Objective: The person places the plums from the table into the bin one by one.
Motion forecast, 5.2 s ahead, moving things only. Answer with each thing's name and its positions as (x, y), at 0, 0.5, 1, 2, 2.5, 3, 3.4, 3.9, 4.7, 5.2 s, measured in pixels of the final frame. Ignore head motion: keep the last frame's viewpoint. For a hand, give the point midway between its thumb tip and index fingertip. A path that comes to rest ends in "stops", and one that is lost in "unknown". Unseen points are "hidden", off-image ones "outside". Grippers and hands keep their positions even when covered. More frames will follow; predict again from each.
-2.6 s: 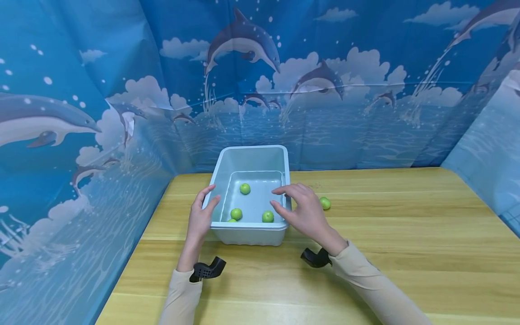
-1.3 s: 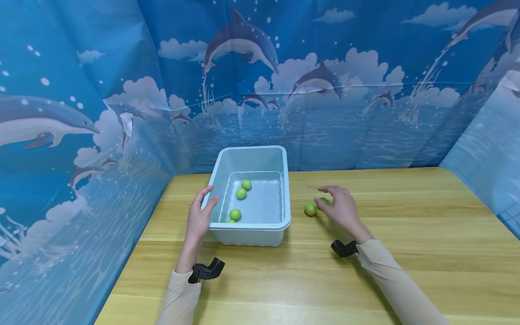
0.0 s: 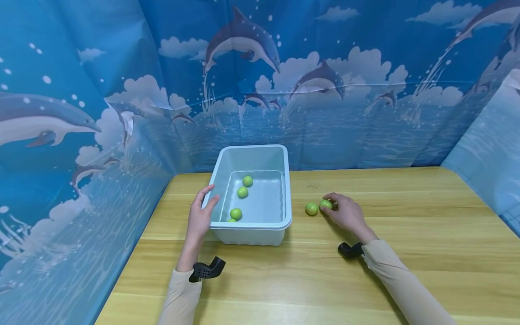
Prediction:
green plum: (326, 206) (327, 209) (327, 211) (328, 208) (328, 203) (328, 197) (326, 194) (321, 193) (301, 193) (287, 194)
right hand: (331, 203) (331, 207) (331, 209) (331, 205) (331, 200) (331, 194) (330, 191) (324, 190) (306, 190) (292, 192)

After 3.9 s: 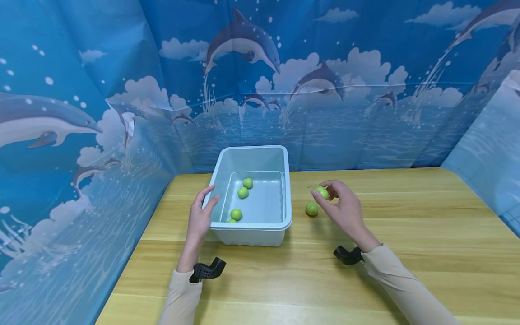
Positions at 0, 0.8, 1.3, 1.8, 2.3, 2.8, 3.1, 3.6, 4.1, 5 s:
green plum: (321, 193) (299, 193) (285, 194) (279, 195) (274, 197) (235, 199) stops
right hand: (324, 190) (306, 191) (292, 193) (286, 194) (283, 195) (294, 190) (306, 190) (314, 201) (317, 206) (317, 208)

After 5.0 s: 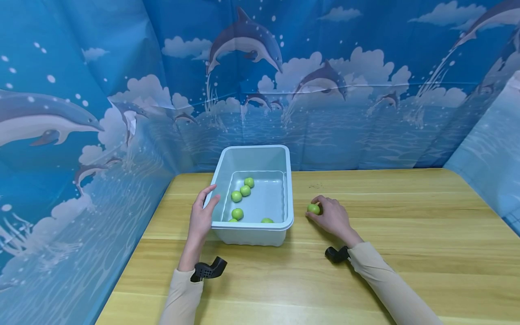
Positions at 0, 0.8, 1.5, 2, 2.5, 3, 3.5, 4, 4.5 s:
green plum: (314, 209) (316, 212) (318, 209) (318, 201) (316, 197) (315, 194) (311, 194) (307, 193) (298, 194)
right hand: (318, 209) (321, 212) (321, 208) (320, 200) (319, 195) (317, 194) (314, 193) (310, 192) (302, 194)

